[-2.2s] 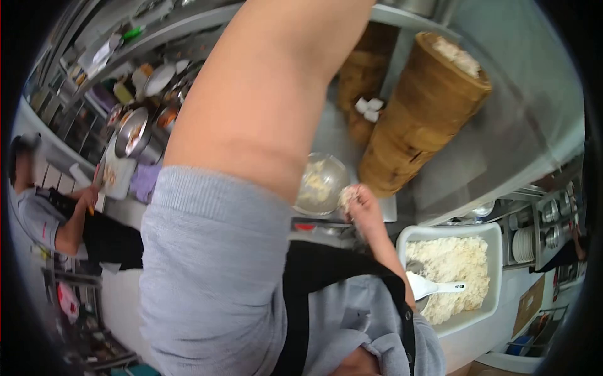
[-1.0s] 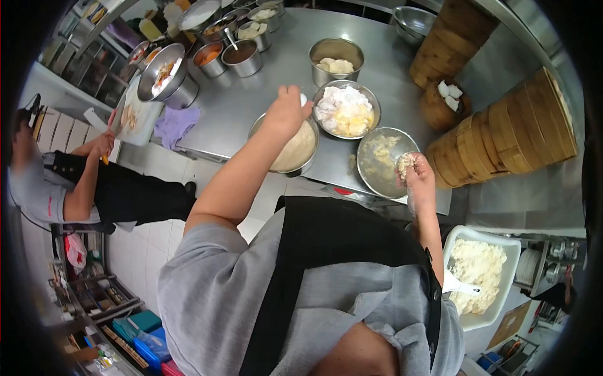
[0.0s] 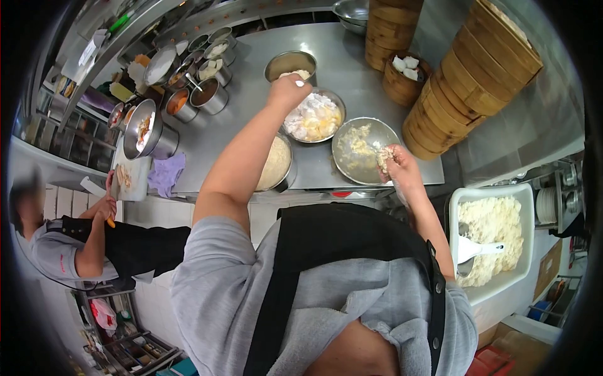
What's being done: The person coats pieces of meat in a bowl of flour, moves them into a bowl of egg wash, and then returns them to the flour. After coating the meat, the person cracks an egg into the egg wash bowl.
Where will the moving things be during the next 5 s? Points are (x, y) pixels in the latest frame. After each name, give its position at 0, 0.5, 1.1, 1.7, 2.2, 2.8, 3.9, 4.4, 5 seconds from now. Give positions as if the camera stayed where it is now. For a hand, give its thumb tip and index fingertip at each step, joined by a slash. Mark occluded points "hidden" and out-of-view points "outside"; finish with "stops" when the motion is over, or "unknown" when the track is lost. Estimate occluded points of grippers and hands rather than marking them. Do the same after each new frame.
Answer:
white egg: (299, 84) (307, 90) (310, 88) (307, 78) (289, 76) (120, 113) hidden hidden hidden
left hand: (308, 87)/(303, 84) (315, 93)/(307, 85) (321, 89)/(307, 89) (318, 79)/(304, 79) (291, 53)/(298, 70) (124, 103)/(125, 110) unknown
right hand: (384, 160)/(381, 154) (381, 162)/(377, 156) (380, 163)/(376, 157) (377, 163)/(374, 159) (370, 154)/(365, 149) (366, 140)/(362, 137) (377, 151)/(372, 146) (403, 162)/(399, 154) (384, 151)/(380, 145)

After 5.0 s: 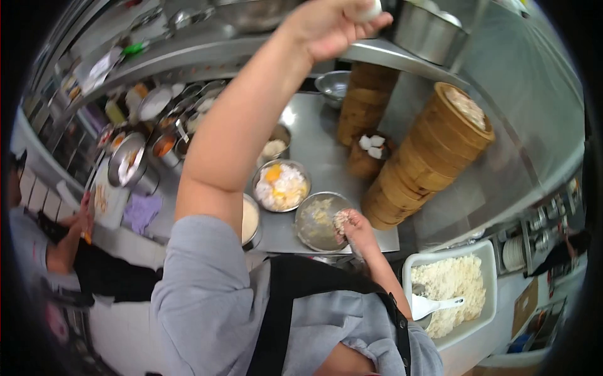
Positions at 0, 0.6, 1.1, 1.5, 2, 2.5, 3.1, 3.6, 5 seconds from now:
white egg: (369, 9) (177, 182) (230, 182) (230, 183) (228, 170) (232, 177) (230, 173) (233, 165) (283, 161)
left hand: outside (181, 176)/(181, 176) (233, 182)/(223, 178) (234, 182)/(223, 176) (223, 151)/(235, 165) (242, 177)/(234, 176) (238, 172)/(228, 168) (236, 154)/(237, 155) (290, 168)/(283, 159)
right hand: (341, 223)/(337, 218) (331, 217)/(329, 215) (328, 227)/(324, 222) (334, 233)/(332, 230) (334, 231)/(331, 227) (331, 229)/(328, 225) (333, 232)/(329, 228) stops

